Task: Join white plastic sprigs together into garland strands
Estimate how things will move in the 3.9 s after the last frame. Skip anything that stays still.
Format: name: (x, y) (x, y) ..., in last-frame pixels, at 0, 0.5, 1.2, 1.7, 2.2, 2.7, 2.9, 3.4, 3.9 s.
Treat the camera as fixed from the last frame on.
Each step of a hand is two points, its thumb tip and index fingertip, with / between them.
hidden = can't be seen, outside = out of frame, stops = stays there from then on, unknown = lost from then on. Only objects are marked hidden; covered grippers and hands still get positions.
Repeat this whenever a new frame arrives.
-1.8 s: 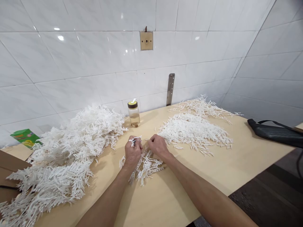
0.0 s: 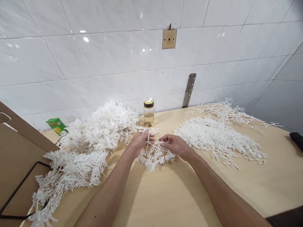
white plastic branch with sprigs: (154, 153) (154, 148) (155, 148) (151, 140) (149, 146) (152, 137) (153, 135) (151, 135) (152, 146)
left hand: (150, 132)/(150, 131) (156, 143)/(154, 142) (156, 142)/(155, 141) (150, 139)/(148, 142) (147, 137)/(145, 143) (160, 139)/(160, 141) (161, 135)/(159, 137) (155, 132)/(152, 138) (160, 139)/(153, 142)
right hand: (161, 145)/(160, 142) (163, 144)/(164, 141) (165, 140)/(173, 142) (176, 129)/(186, 135) unknown

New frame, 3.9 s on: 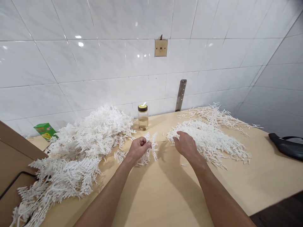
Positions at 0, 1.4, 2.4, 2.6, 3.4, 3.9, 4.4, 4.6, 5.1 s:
left hand: (153, 143)/(147, 146) (154, 143)/(148, 147) (156, 149)/(148, 154) (156, 147)/(146, 153) (154, 146)/(147, 152) (156, 147)/(148, 153) (155, 145)/(149, 152) (155, 144)/(149, 152) (155, 147)/(150, 154)
right hand: (175, 137)/(175, 135) (157, 143)/(157, 145) (167, 140)/(165, 142) (175, 137)/(173, 135) (158, 145)/(157, 148) (177, 136)/(175, 137) (157, 145)/(155, 146) (157, 145)/(157, 148) (165, 143)/(162, 145)

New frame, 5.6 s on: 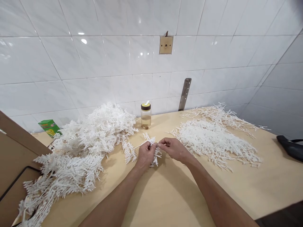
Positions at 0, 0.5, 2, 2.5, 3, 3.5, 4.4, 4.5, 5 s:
right hand: (160, 144)/(159, 147) (159, 146)/(160, 148) (162, 144)/(163, 148) (160, 144)/(161, 149) (161, 141)/(162, 144) (170, 136)/(168, 137) (155, 150)/(156, 154) (160, 143)/(161, 145) (172, 135)/(170, 134)

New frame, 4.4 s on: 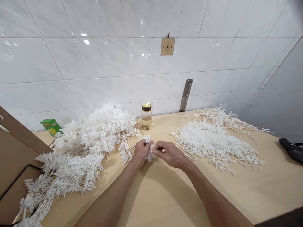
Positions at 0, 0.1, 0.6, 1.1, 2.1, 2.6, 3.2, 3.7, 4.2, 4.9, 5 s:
left hand: (153, 141)/(147, 148) (155, 141)/(149, 148) (161, 146)/(151, 153) (163, 150)/(156, 155) (156, 142)/(154, 146) (154, 141)/(153, 148) (150, 138)/(148, 144) (155, 142)/(154, 147) (157, 145)/(157, 149) (156, 141)/(154, 146) (156, 141)/(154, 146)
right hand: (155, 151)/(156, 154) (160, 143)/(161, 146) (172, 136)/(170, 134) (162, 146)/(162, 148) (158, 143)/(161, 147) (157, 144)/(160, 148) (157, 148)/(158, 151) (182, 134)/(182, 133) (162, 146)/(163, 150) (159, 146)/(161, 148) (158, 147)/(160, 148)

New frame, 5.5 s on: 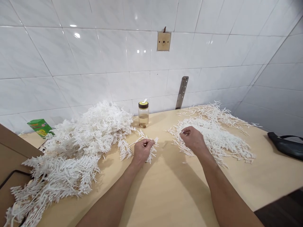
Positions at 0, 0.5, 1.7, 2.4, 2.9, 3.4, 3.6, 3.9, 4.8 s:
right hand: (181, 135)/(182, 133) (166, 137)/(166, 140) (157, 144)/(160, 146) (153, 150)/(154, 152) (183, 138)/(180, 134) (160, 144)/(157, 142) (160, 143)/(158, 145) (160, 144)/(158, 145) (160, 142)/(160, 143)

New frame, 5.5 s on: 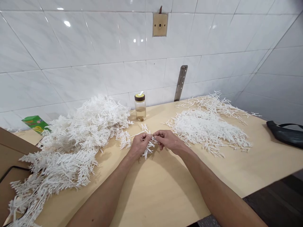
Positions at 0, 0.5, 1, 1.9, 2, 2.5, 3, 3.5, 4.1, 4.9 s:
left hand: (153, 135)/(151, 141) (151, 134)/(149, 142) (151, 136)/(150, 140) (151, 137)/(151, 141) (150, 138)/(150, 141) (149, 138)/(148, 141) (148, 135)/(148, 138) (152, 137)/(151, 139) (152, 141)/(152, 144) (147, 131)/(144, 134)
right hand: (154, 138)/(154, 140) (152, 138)/(153, 140) (154, 138)/(154, 141) (155, 139)/(154, 141) (156, 140)/(154, 142) (159, 135)/(158, 137) (159, 133)/(160, 134) (170, 128)/(167, 127) (155, 139)/(153, 142) (163, 144)/(167, 150)

